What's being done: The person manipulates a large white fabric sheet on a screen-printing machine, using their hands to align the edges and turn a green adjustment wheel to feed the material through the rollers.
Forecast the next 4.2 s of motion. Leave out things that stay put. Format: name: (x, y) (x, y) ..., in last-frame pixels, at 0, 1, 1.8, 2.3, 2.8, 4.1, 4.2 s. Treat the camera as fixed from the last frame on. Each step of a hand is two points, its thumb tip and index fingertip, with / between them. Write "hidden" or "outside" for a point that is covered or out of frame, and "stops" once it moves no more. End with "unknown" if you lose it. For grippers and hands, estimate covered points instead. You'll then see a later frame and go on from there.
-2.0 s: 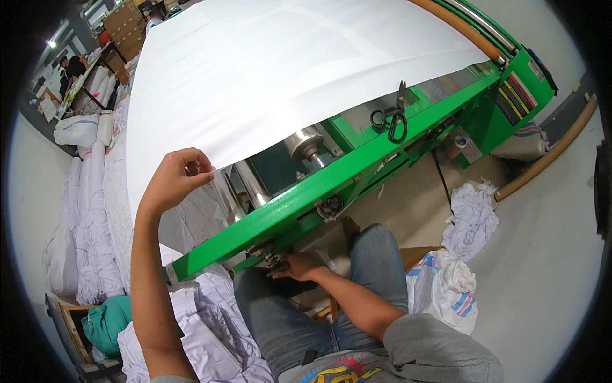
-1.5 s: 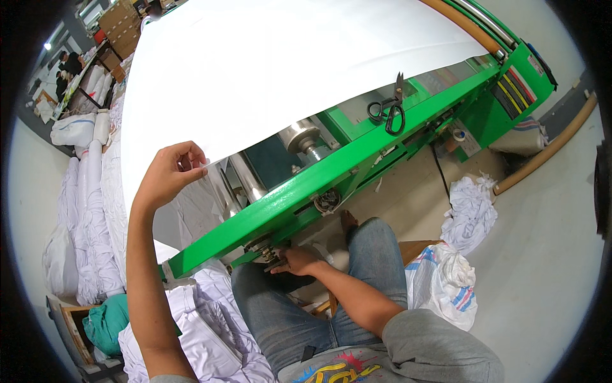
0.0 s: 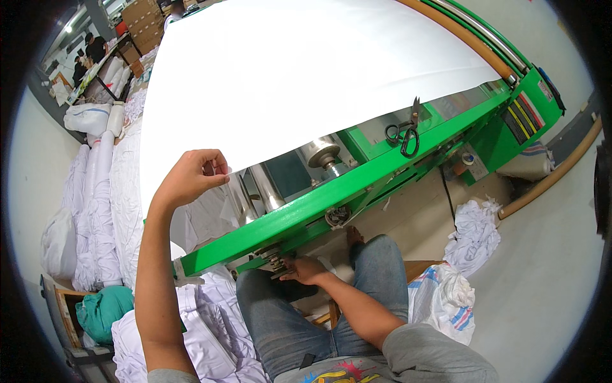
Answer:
large white fabric sheet: (292, 73) (293, 74) (299, 64) (303, 64) (309, 55) (329, 53) (327, 54)
left hand: (226, 178)/(221, 177) (225, 177)/(220, 176) (231, 173)/(231, 171) (235, 179)/(229, 179) (235, 163)/(227, 155) (227, 167)/(222, 165) (228, 165)/(223, 163)
right hand: (281, 279)/(289, 266) (280, 280)/(290, 269) (281, 278)/(289, 268) (282, 276)/(286, 265) (280, 274)/(289, 267) (284, 274)/(268, 266) (283, 274)/(270, 263)

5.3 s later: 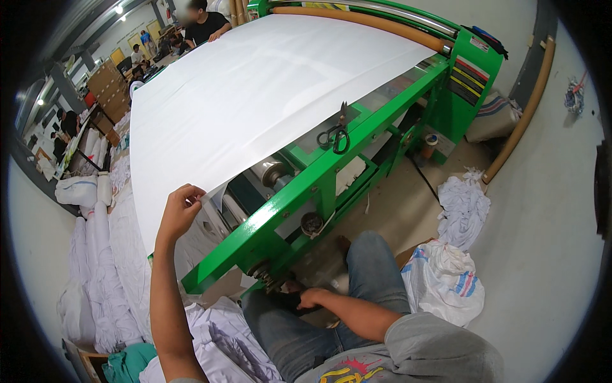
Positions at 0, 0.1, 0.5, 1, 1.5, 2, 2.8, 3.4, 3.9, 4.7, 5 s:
large white fabric sheet: (256, 93) (257, 93) (256, 94) (257, 95) (258, 95) (257, 95) (232, 114) (231, 113) (232, 106) stops
left hand: (198, 202)/(203, 197) (197, 202)/(202, 197) (203, 202)/(201, 201) (205, 205)/(202, 203) (205, 205)/(202, 204) (206, 205)/(203, 204) (212, 202)/(204, 181) (212, 209)/(216, 181) (210, 193)/(219, 181) (220, 200)/(231, 191) (217, 195)/(218, 191)
right hand: (296, 311)/(305, 303) (296, 310)/(304, 303) (296, 311)/(304, 304) (295, 312)/(304, 304) (295, 311)/(304, 303) (293, 311)/(302, 303) (263, 126)/(269, 109) (268, 134)/(277, 115) (272, 126)/(282, 111) (274, 126)/(286, 132) (276, 121)/(287, 120)

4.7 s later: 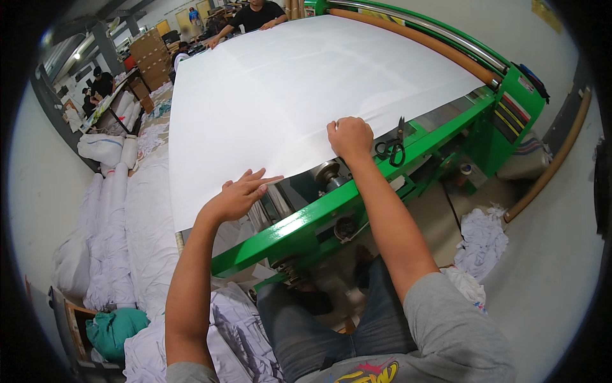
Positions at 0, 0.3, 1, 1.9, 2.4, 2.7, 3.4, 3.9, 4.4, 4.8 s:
left hand: (268, 187)/(279, 180) (266, 181)/(266, 176) (264, 187)/(258, 186) (257, 193)/(254, 190) (261, 192)/(254, 190) (261, 192)/(255, 191) (260, 193)/(256, 187) (260, 194)/(259, 182) (260, 190)/(256, 188) (260, 191)/(256, 187)
right hand: (332, 125)/(341, 133) (336, 121)/(345, 122) (329, 128)/(339, 116) (334, 122)/(342, 123) (338, 124)/(345, 125) stops

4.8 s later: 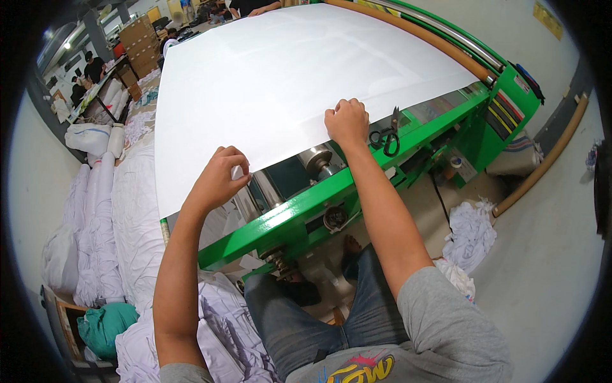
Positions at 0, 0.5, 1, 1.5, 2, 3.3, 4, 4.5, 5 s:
left hand: (247, 179)/(244, 176) (250, 180)/(247, 175) (250, 180)/(249, 173) (257, 191)/(259, 146) (248, 181)/(247, 153) unknown

